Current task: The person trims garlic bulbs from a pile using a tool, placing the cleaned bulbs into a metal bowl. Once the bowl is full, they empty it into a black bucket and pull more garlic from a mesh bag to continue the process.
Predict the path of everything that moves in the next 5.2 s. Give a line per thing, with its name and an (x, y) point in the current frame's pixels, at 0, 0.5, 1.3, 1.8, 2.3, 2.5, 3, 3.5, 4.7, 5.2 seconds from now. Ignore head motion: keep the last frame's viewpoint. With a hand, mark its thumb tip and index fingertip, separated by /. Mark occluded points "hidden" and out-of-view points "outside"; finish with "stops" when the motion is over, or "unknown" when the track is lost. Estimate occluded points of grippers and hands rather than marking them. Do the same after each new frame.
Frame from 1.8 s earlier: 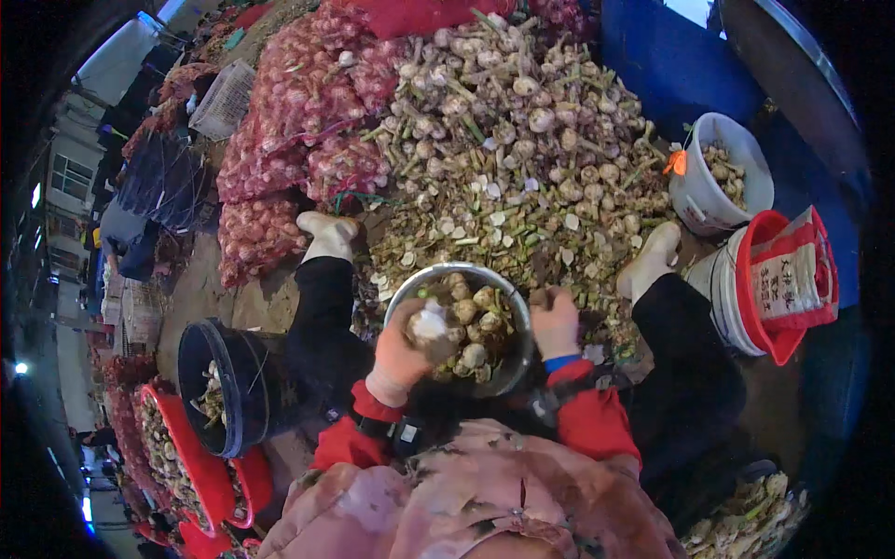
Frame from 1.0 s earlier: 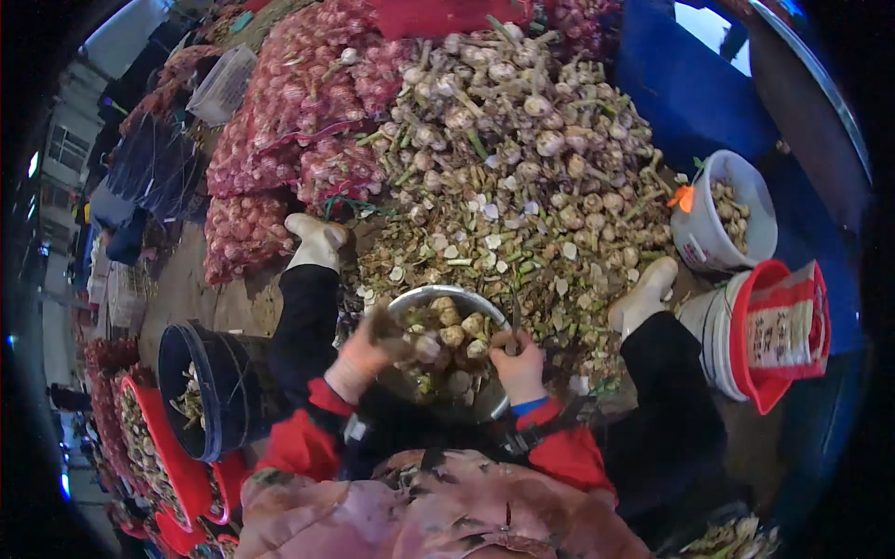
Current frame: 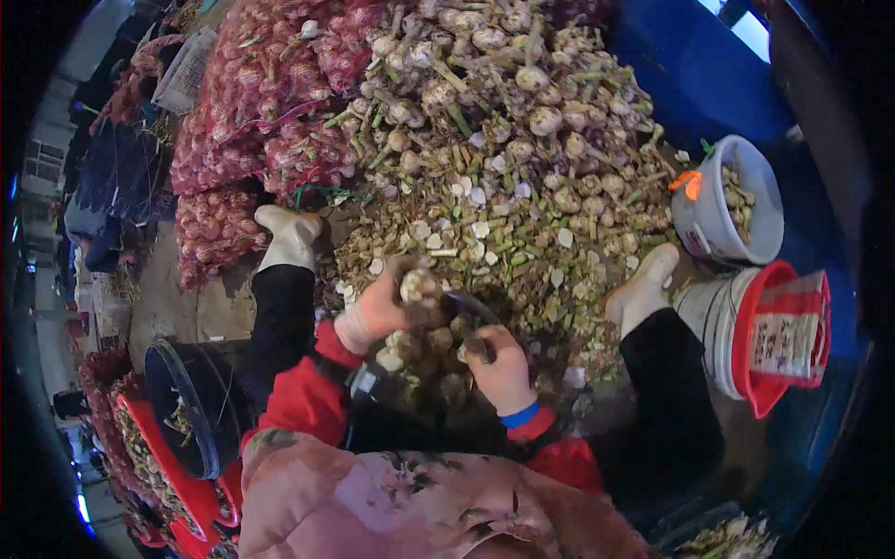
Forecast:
garlic trimming knife: (471, 330) (430, 379) (493, 345) (514, 323) (524, 323) (553, 326) (594, 344) (593, 341) (445, 380) (527, 352)
garlic bulb: (418, 288) (432, 367) (406, 356) hidden hidden hidden hidden hidden hidden hidden
garlic bulb: hidden hidden hidden hidden (453, 122) (510, 216) (527, 223) (544, 231) (452, 367) (381, 350)
left hand: (431, 312)/(419, 260) (449, 401)/(434, 347) (396, 369)/(434, 333) (386, 174)/(390, 165) (430, 129)/(433, 120) (453, 212)/(454, 200) (542, 224)/(551, 183) (526, 225)/(544, 209) (468, 400)/(478, 359) (396, 349)/(408, 326)
right hand: (471, 346)/(475, 335) (463, 368)/(463, 357) (491, 348)/(499, 332) (486, 344)/(492, 331) (490, 341)/(495, 331) (502, 339)/(509, 329) (537, 333)/(551, 323) (540, 332)/(550, 324) (484, 376)/(481, 361) (515, 350)/(520, 340)

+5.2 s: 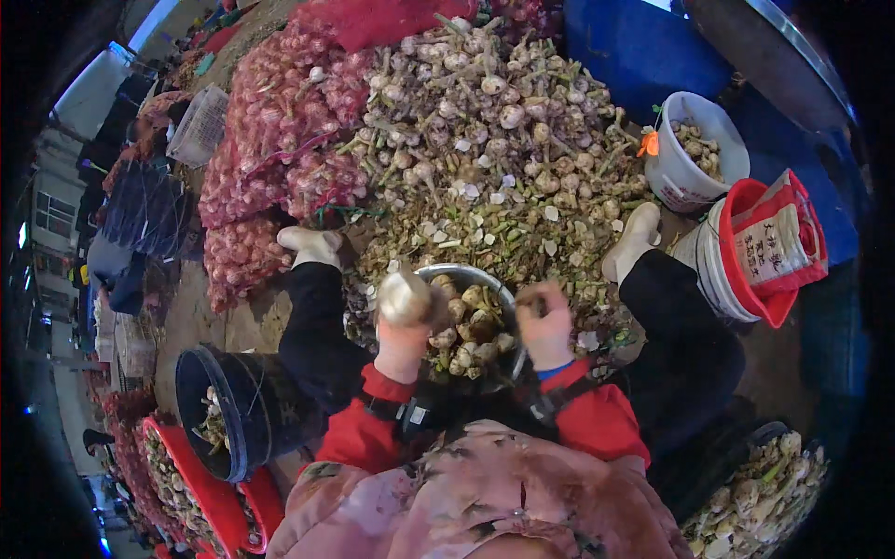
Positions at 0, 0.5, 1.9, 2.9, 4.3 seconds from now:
garlic trimming knife: (533, 303) (481, 300) (565, 288) (451, 340) (468, 314)
garlic bulb: hidden hidden (433, 158) (459, 311) (410, 300)
left hand: (415, 294)/(423, 277) (483, 302)/(472, 285) (448, 164)/(429, 152) (483, 336)/(455, 284) (409, 310)/(426, 288)
right hand: (522, 304)/(524, 292) (494, 308)/(493, 288) (527, 301)/(532, 293) (493, 331)/(486, 322) (471, 320)/(473, 300)

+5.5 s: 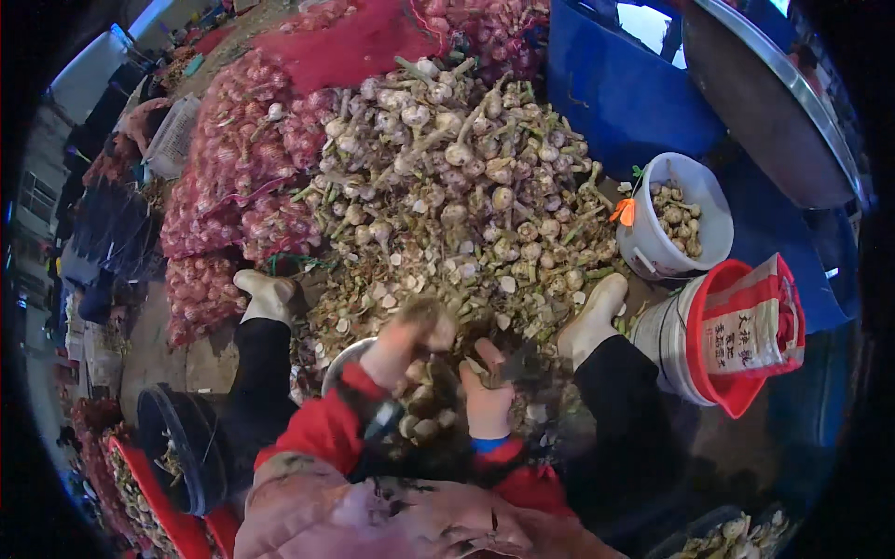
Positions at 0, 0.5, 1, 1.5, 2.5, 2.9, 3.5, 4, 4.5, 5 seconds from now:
garlic trimming knife: (512, 366) (456, 406) (394, 426) (426, 409) (461, 387) (462, 381) (396, 418) (492, 368) (444, 389) (492, 397)
garlic bulb: (438, 330) (385, 404) (389, 415) (325, 386) hidden hidden hidden hidden hidden hidden
garlic bulb: hidden hidden hidden hidden (358, 223) (391, 268) (392, 402) (374, 411) (348, 387) hidden
left hand: (444, 313)/(448, 288) (397, 424)/(391, 374) (405, 446)/(386, 393) (312, 401)/(345, 364) (387, 234)/(378, 233) (403, 281)/(394, 247) (410, 432)/(395, 379) (391, 425)/(380, 382) (389, 400)/(401, 376) (339, 377)/(333, 365)
right hand: (467, 367)/(479, 354) (439, 406)/(443, 390) (423, 413)/(422, 407) (435, 404)/(434, 395) (444, 391)/(449, 380) (442, 385)/(452, 376) (427, 414)/(428, 404) (482, 374)/(485, 365) (460, 393)/(463, 382) (482, 401)/(488, 394)

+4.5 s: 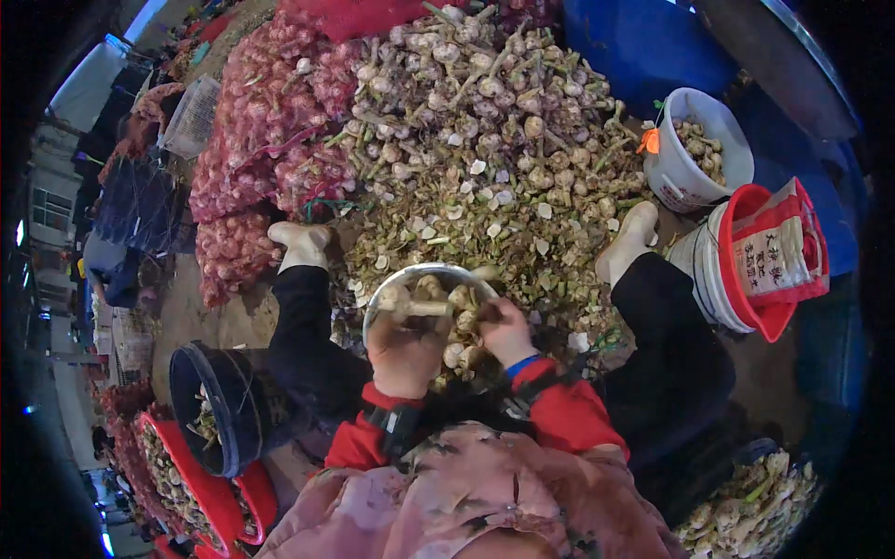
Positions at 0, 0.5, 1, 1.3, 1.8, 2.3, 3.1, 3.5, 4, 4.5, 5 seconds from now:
metal bowl: (435, 328) (444, 334) (397, 304) (155, 319) (165, 385) (219, 245) (432, 320) stops
garlic trimming knife: (484, 313) (529, 326) (490, 223) (135, 208) (164, 400) (302, 165) (578, 60) (525, 22) (462, 82) (516, 103) (515, 112)
empty red mesh bag: (371, 15) (371, 15) (371, 15) (371, 15) (371, 15) (371, 15) (371, 15) (371, 15) (371, 15) (375, 15) (309, 42)
left hand: (436, 308)/(446, 286) (375, 314)/(368, 304) (306, 301)/(325, 293) (112, 370)/(121, 351) (161, 444)/(162, 418) (189, 373)/(181, 358) (414, 42)/(400, 25) (474, 30)/(463, 12) (421, 106)/(422, 68) (385, 63)/(397, 63) (225, 61)/(227, 56)
right hand: (500, 316)/(503, 304) (520, 331)/(525, 324) (475, 259)/(483, 241) (161, 268)/(156, 253) (167, 384)/(148, 385) (291, 223)/(284, 198) (553, 82)/(558, 71) (511, 38)/(514, 29) (466, 96)/(454, 69) (507, 113)/(495, 115) (502, 138)/(494, 120)

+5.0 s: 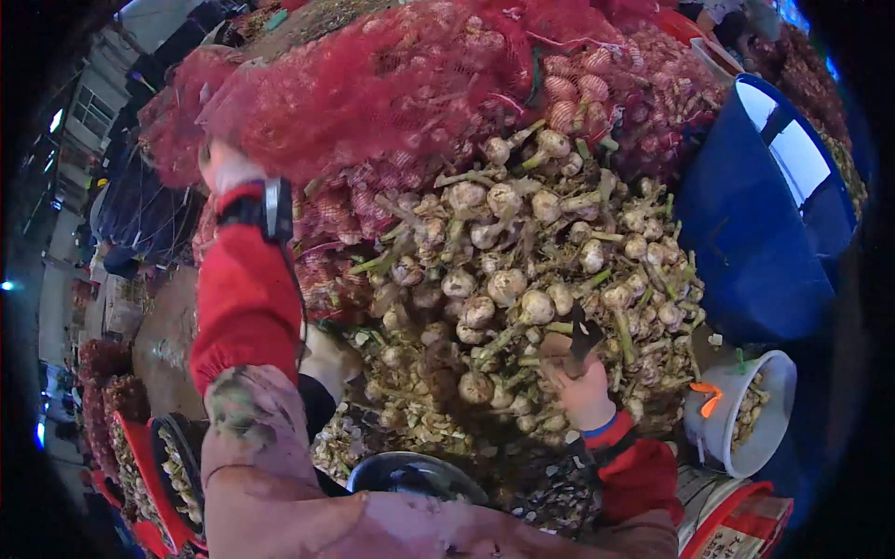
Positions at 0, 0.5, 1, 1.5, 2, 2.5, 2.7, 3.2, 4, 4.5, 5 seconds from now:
garlic trimming knife: (580, 340) (565, 341) (562, 332) (473, 504) (424, 546) (553, 510) (477, 542) (531, 478) (535, 494) (470, 546) (425, 543)
empty red mesh bag: (343, 105) (310, 135) stops
garlic bulb: hidden hidden (364, 228) (448, 508) (425, 551) outside (392, 552) (411, 521) (419, 522) stops
garlic bulb: hidden hidden hidden hidden hidden hidden hidden hidden (511, 488) (442, 540) (433, 553)
left hand: (214, 121)/(220, 107) (318, 188)/(308, 175) (369, 244)/(375, 222) (450, 531)/(457, 490) outside/(434, 528) outside/(432, 552) (399, 545)/(405, 522) (427, 530)/(432, 513) (477, 512)/(482, 491) outside/(457, 523) outside/(437, 538)
right hand: (552, 369)/(552, 339) (537, 367)/(536, 339) (537, 356)/(541, 332) (452, 509)/(461, 489) (455, 552)/(455, 544) (537, 510)/(542, 503) (483, 538)/(487, 537) (514, 484)/(525, 474) (514, 504)/(535, 482) (483, 555)/(489, 543) (462, 541)/(460, 532)

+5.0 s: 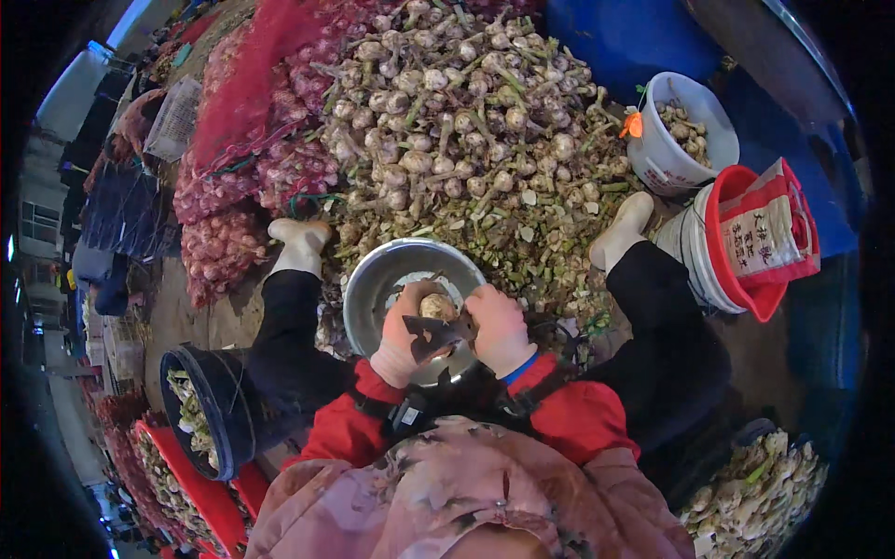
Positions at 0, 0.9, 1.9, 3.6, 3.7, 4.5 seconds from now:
garlic trimming knife: (438, 334) (524, 284) (551, 259) (542, 284) (538, 284) (544, 274)
garlic bulb: (438, 307) (424, 270) hidden hidden hidden hidden
garlic bulb: hidden hidden (499, 255) (455, 272) (439, 276) hidden
left hand: (461, 333)/(437, 288) (410, 282)/(428, 264) (487, 273)/(497, 242) (447, 277)/(469, 257) (442, 279)/(460, 261) (505, 229)/(498, 198)
right hand: (475, 318)/(468, 306) (503, 288)/(506, 276) (515, 260)/(526, 244) (545, 282)/(540, 271) (535, 283)/(534, 274) (519, 272)/(527, 265)

